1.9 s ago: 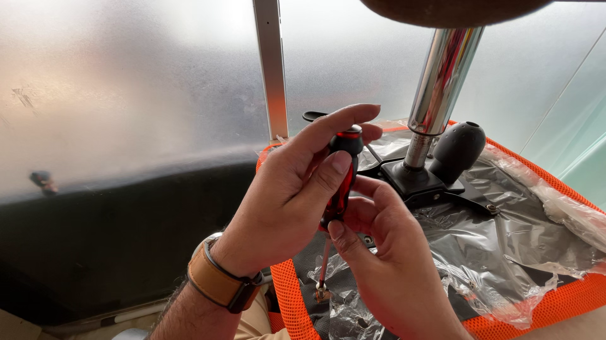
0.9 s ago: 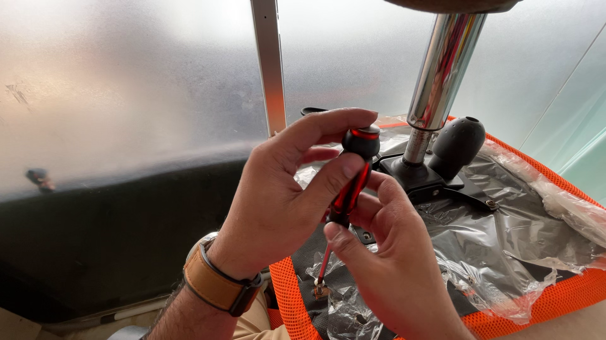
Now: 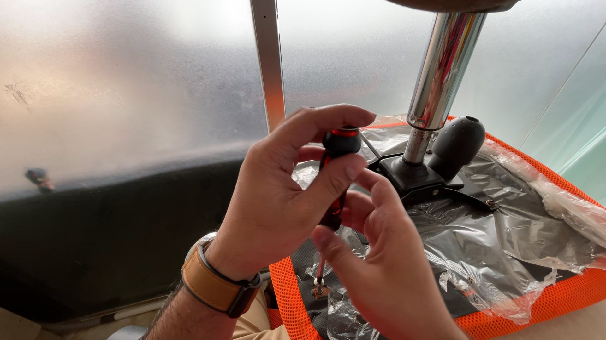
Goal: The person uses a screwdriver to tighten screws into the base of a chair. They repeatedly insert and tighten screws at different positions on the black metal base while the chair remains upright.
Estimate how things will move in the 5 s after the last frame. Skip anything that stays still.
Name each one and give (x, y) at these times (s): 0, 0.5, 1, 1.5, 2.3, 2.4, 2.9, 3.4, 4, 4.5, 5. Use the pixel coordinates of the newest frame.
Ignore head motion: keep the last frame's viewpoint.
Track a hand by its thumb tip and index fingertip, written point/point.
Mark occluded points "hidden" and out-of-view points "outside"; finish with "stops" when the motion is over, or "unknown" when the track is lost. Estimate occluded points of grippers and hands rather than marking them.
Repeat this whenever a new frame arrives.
red and black screwdriver: (332, 202) (334, 202) (333, 203) (328, 202) (341, 198) (342, 198) (334, 197) (341, 194) (325, 188) (335, 189) (337, 189)
left hand: (365, 160)/(369, 115) (357, 159)/(361, 113) (356, 160)/(354, 116) (360, 167)/(356, 120) (365, 156)/(361, 98) (361, 169)/(351, 109) (380, 173)/(372, 113) (386, 180)/(372, 109) (373, 152)/(335, 104) (363, 140)/(364, 93) (351, 137)/(347, 92)
right hand: (319, 234)/(338, 175) (308, 233)/(338, 174) (311, 228)/(345, 172) (307, 227)/(336, 177) (314, 223)/(338, 181) (316, 217)/(341, 193) (316, 225)/(328, 201) (321, 221)/(331, 198) (325, 216)/(341, 205) (329, 208)/(317, 189) (335, 200)/(341, 172)

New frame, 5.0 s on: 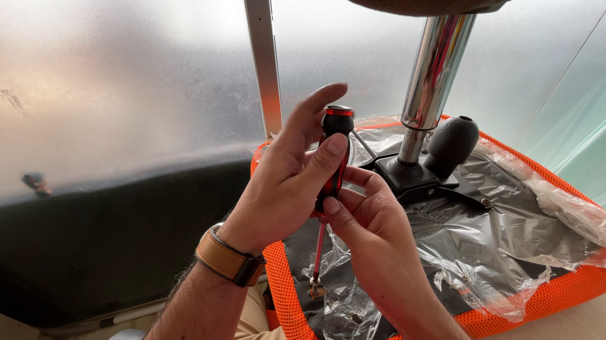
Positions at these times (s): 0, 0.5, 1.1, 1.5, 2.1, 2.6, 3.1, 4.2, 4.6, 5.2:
red and black screwdriver: (329, 189) (328, 189) (326, 188) (320, 189) (322, 187) (318, 189) (321, 187) (320, 189) stops
left hand: (340, 137)/(336, 93) (335, 136)/(338, 104) (344, 148)/(331, 92) (326, 124)/(331, 88) (324, 131)/(324, 93) (319, 134)/(327, 93) (320, 129)/(321, 85) (344, 139)/(338, 91) (326, 133)/(333, 92) (339, 139)/(329, 95)
right hand: (327, 199)/(333, 172) (326, 202)/(335, 177) (304, 210)/(331, 168) (318, 205)/(324, 175) (322, 200)/(316, 189) (319, 195)/(313, 183) (310, 199)/(321, 163) (296, 201)/(321, 168) (303, 207)/(320, 167) (292, 210)/(319, 176)

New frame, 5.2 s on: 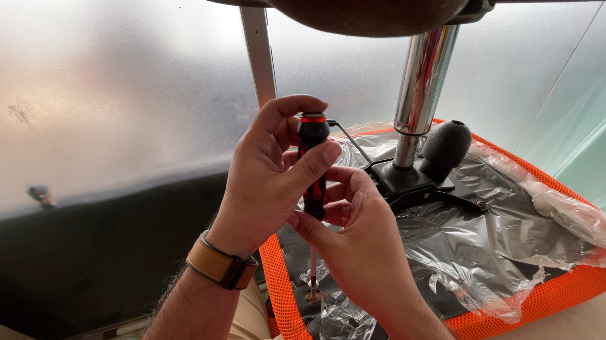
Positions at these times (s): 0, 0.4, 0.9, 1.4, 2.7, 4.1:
red and black screwdriver: (313, 196) (313, 196) (315, 197) (316, 196) (313, 197) (297, 231)
brass screw: (313, 289) (314, 290) (314, 290) (313, 289) (315, 292) (307, 300)
left hand: (334, 146)/(324, 104) (317, 146)/(323, 106) (326, 144)/(326, 103) (324, 147)/(322, 102) (301, 139)/(319, 103) (315, 144)/(333, 114)
right hand: (291, 215)/(317, 182) (292, 212)/(309, 185) (298, 218)/(317, 178) (290, 219)/(313, 179) (302, 209)/(304, 172) (278, 252)/(270, 236)

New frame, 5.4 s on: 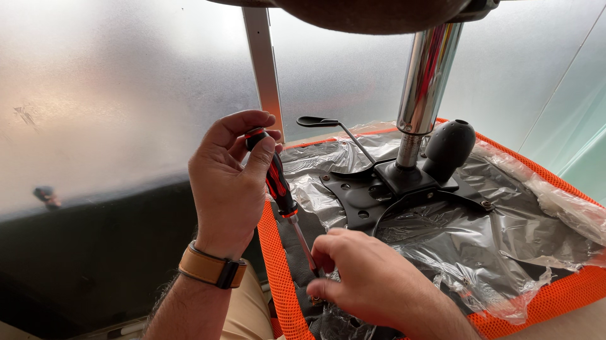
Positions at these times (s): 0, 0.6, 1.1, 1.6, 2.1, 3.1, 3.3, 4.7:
red and black screwdriver: (285, 202) (298, 206) (301, 201) (299, 199) (301, 200) (322, 226) (329, 208) (398, 208)
brass screw: hidden (337, 273) (344, 245) (398, 215) (405, 247) (409, 259) (407, 264) (414, 266)
left hand: (273, 140)/(267, 120) (297, 155)/(281, 115) (301, 159)/(293, 124) (298, 159)/(292, 124) (300, 160)/(294, 124) (326, 234)/(342, 214) (329, 224)/(337, 199) (359, 206)/(367, 187)
right hand: (307, 298)/(322, 273) (342, 275)/(335, 264) (348, 252)/(339, 241) (398, 203)/(392, 196) (381, 264)/(391, 261) (397, 297)/(391, 272) (399, 293)/(392, 268) (373, 230)/(385, 208)

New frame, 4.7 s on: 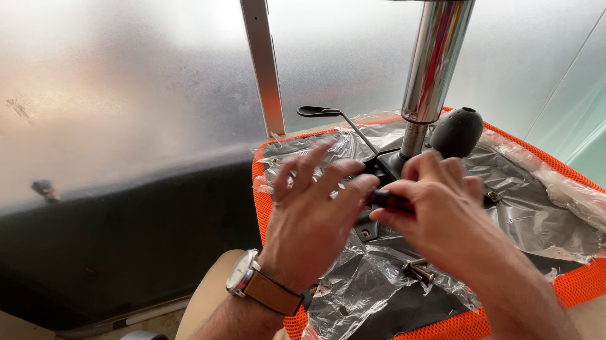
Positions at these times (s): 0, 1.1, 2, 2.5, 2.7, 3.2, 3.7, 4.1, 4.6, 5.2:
red and black screwdriver: (402, 202) (511, 199) (516, 198) (511, 217) (494, 225) (499, 222) stops
left hand: (362, 200)/(370, 180) (371, 236)/(360, 204) (369, 236)/(361, 205) (363, 227)/(360, 200) (363, 228)/(360, 201) stops
right hand: (377, 224)/(389, 202) (461, 178)/(463, 177) (453, 180)/(469, 175) (471, 228)/(507, 228) (462, 233)/(503, 232) (416, 271)/(431, 255) (416, 243)/(419, 225) (407, 231)/(413, 200) (410, 240)/(415, 194) (415, 262)/(425, 257)

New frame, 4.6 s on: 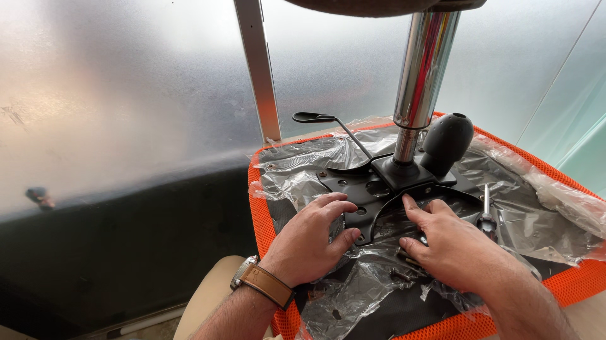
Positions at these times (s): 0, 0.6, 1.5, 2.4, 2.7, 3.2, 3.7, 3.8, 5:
red and black screwdriver: (488, 227) (488, 227) (488, 227) (488, 227) (493, 234) (509, 236) (557, 263) (553, 246) (584, 226)
brass screw: (406, 255) (406, 254) hidden (424, 232) stops
left hand: (358, 234)/(353, 208) (357, 235)/(354, 208) (356, 234)/(352, 209) (357, 234)/(352, 207) (373, 239)/(373, 215) (416, 278)/(419, 245) (432, 281)/(444, 261) (430, 284)/(440, 264) (368, 328)/(392, 274)
right hand: (403, 242)/(408, 197) (409, 264)/(418, 258) (404, 198)/(412, 200) (464, 212)/(477, 203) (489, 224)/(509, 207) (500, 214)/(548, 197) (514, 227)/(537, 204) (507, 233)/(543, 209) (558, 207)/(572, 214)

